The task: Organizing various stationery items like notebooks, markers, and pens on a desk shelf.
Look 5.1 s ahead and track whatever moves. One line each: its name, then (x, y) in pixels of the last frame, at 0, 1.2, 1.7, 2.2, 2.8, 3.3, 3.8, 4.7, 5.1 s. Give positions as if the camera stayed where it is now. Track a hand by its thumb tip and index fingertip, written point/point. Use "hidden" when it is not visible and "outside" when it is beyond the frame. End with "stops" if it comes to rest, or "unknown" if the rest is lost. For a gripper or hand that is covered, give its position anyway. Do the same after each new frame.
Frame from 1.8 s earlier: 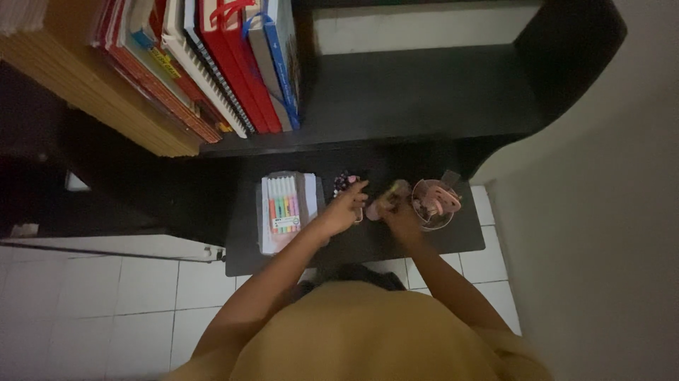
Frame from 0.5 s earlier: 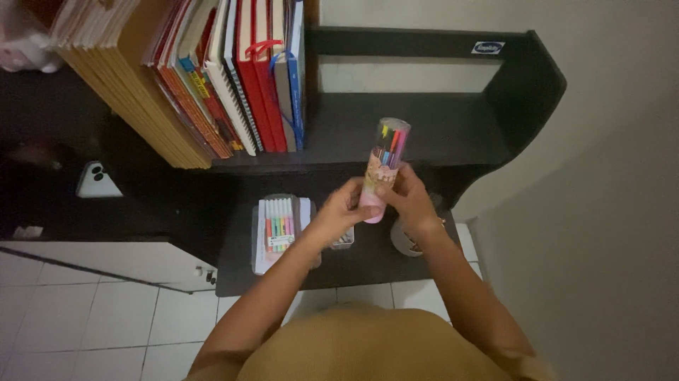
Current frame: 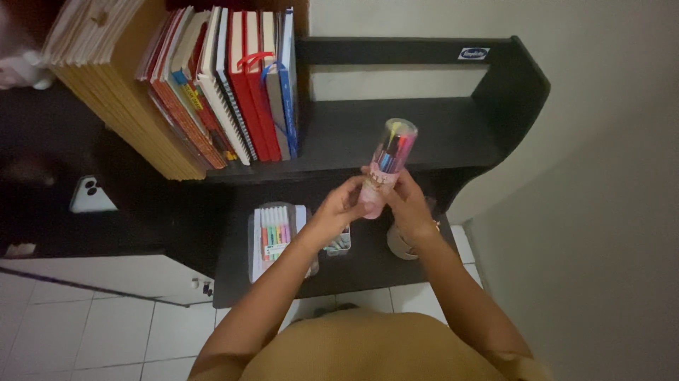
pink and clear tube of markers: (386, 167) (439, 107) (475, 81) (484, 81) stops
clear pen holder with pens: (338, 240) (338, 240) (338, 240) (338, 240) (338, 240) (338, 240) (338, 240) (365, 216) (397, 201)
left hand: (370, 205)/(375, 182) (423, 143)/(416, 107) (436, 139)/(436, 110) (434, 134)/(436, 109) (432, 132)/(437, 110) (400, 176)/(411, 153) (324, 234)/(315, 212) (352, 230)/(347, 207) (390, 244)/(370, 193)
right hand: (381, 185)/(377, 167) (429, 129)/(443, 110) (461, 102)/(484, 85) (444, 123)/(454, 104) (445, 123)/(460, 102) (409, 173)/(415, 147) (353, 240)/(355, 225) (377, 237)/(382, 232) (409, 222)/(417, 217)

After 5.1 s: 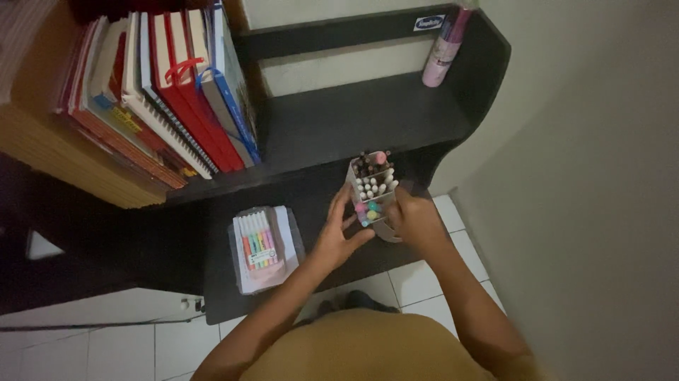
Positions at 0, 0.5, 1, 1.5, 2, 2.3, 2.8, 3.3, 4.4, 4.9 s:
clear pen holder with pens: (373, 188) (340, 212) (355, 211) stops
highlighter pack with pink pencil case: (258, 243) (258, 243) (258, 243) (259, 234) (265, 233) (271, 234) (305, 228) (324, 225) stops
left hand: (373, 233)/(347, 184) (343, 238)/(327, 207) (306, 244)/(306, 220) (265, 243)/(243, 236) (267, 249)/(258, 240) (278, 249)/(267, 247) (309, 245)/(297, 234) (328, 242)/(312, 230) (438, 87)/(425, 48) (432, 76)/(415, 43)
right hand: (391, 207)/(398, 201) (355, 229)/(358, 224) (343, 248)/(343, 251) (290, 248)/(288, 240) (286, 243)/(287, 244) (289, 240)/(292, 235) (307, 236)/(309, 217) (327, 235)/(336, 216) (447, 73)/(476, 47) (432, 67)/(454, 43)

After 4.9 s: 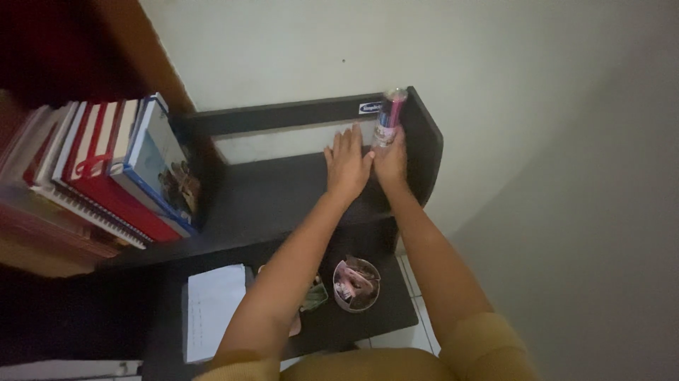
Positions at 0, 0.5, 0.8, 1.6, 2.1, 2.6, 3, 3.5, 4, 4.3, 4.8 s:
pink and clear tube of markers: (388, 121) (277, 135) (250, 138) stops
stack of white papers: (214, 310) (214, 310) (214, 310) (214, 310) (214, 310) (214, 310) (214, 310) (237, 303) (240, 302) (250, 298) (253, 302)
left hand: (372, 154)/(354, 124) (276, 159)/(260, 143) (247, 169)/(238, 153) (256, 179)/(242, 158) (242, 213)/(221, 185) (241, 279)/(220, 249) (235, 302)/(210, 290) (222, 312)/(205, 302) (215, 313)/(216, 308) (205, 310)/(205, 316) (206, 315)/(211, 318)
right hand: (376, 143)/(395, 121) (276, 157)/(287, 147) (245, 159)/(258, 141) (252, 169)/(272, 140) (250, 213)/(256, 181) (238, 274)/(239, 242) (241, 315)/(245, 286) (250, 314)/(264, 297) (265, 301)/(277, 277) (276, 291)/(273, 281) (278, 292)/(281, 281)

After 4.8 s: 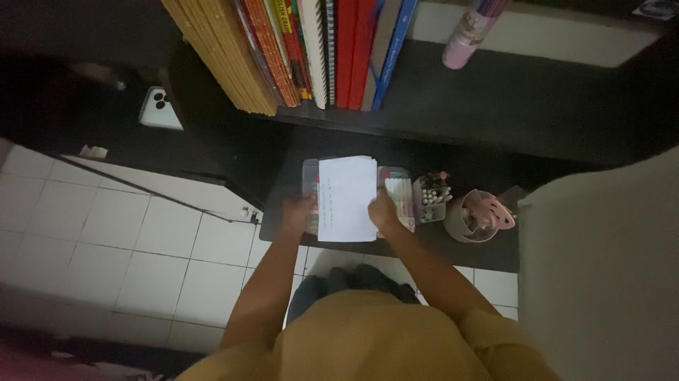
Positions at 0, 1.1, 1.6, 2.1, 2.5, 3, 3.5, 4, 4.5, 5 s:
stack of white papers: (347, 199) hidden (327, 194) stops
clear plastic crayon case with colorful label: (313, 194) (364, 209) (498, 250) (642, 149) (618, 124) (631, 124) (612, 120) (602, 119) (585, 116) (585, 116)
left hand: (315, 196)/(316, 200) (312, 186)/(314, 176) (390, 193)/(390, 197) (528, 115)/(524, 96) (524, 99)/(513, 82) (522, 106)/(517, 86) (529, 113)/(530, 89) (562, 125)/(551, 102) (557, 143)/(554, 103) (421, 191)/(422, 166)
right hand: (375, 200)/(377, 191) (388, 188)/(391, 170) (492, 220)/(498, 197) (627, 175)/(643, 155) (593, 153)/(623, 136) (575, 165)/(611, 136) (574, 162)/(596, 136) (582, 148)/(598, 125) (572, 154)/(601, 126) (427, 198)/(428, 170)

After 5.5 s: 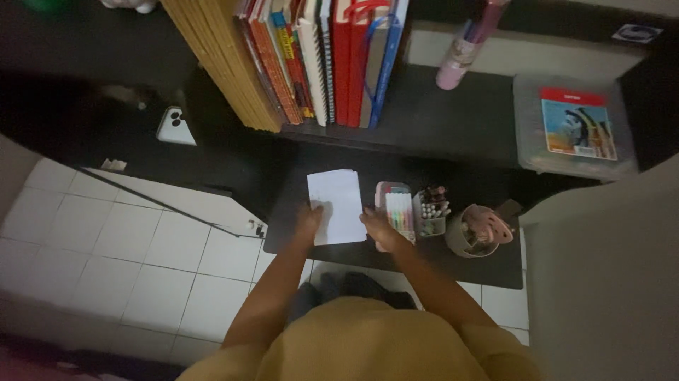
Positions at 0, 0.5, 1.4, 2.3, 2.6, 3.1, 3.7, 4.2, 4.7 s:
stack of white papers: (336, 206) (340, 207) (362, 190) (411, 33) (415, 25) (415, 30) stops
left hand: (319, 210)/(320, 200) (325, 211)/(325, 213) (334, 189)/(333, 180) (407, 105)/(394, 70) (389, 131)/(381, 99) (380, 132)/(373, 103) (391, 148)/(392, 116) (390, 159)/(392, 134) (386, 152)/(385, 124)
right hand: (361, 214)/(353, 213) (364, 221)/(370, 215) (385, 194)/(388, 200) (384, 128)/(393, 95) (384, 107)/(390, 80) (377, 120)/(409, 75) (379, 69)/(419, 10) (377, 101)/(409, 59) (380, 113)/(425, 66)

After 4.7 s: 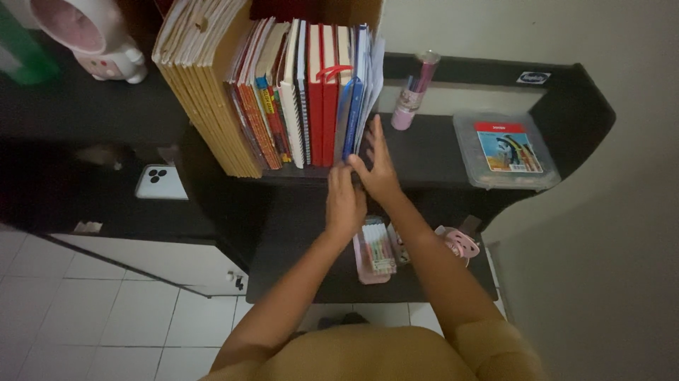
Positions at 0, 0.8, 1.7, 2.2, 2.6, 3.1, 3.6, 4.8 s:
stack of white papers: (370, 87) (368, 85) (388, 101) (398, 148) (396, 147) (368, 110) (366, 83) (367, 93)
left hand: (357, 188)/(352, 164) (363, 187)/(349, 153) (380, 161)/(358, 133) (377, 157)/(380, 147) (371, 147)/(369, 139) (362, 156)/(359, 136) (353, 161)/(351, 136) (354, 177)/(349, 157)
right hand: (347, 156)/(379, 115) (347, 143)/(366, 107) (360, 166)/(368, 137) (446, 154)/(434, 150) (429, 167)/(420, 162) (382, 157)/(377, 140) (358, 152)/(361, 130) (360, 173)/(375, 131)

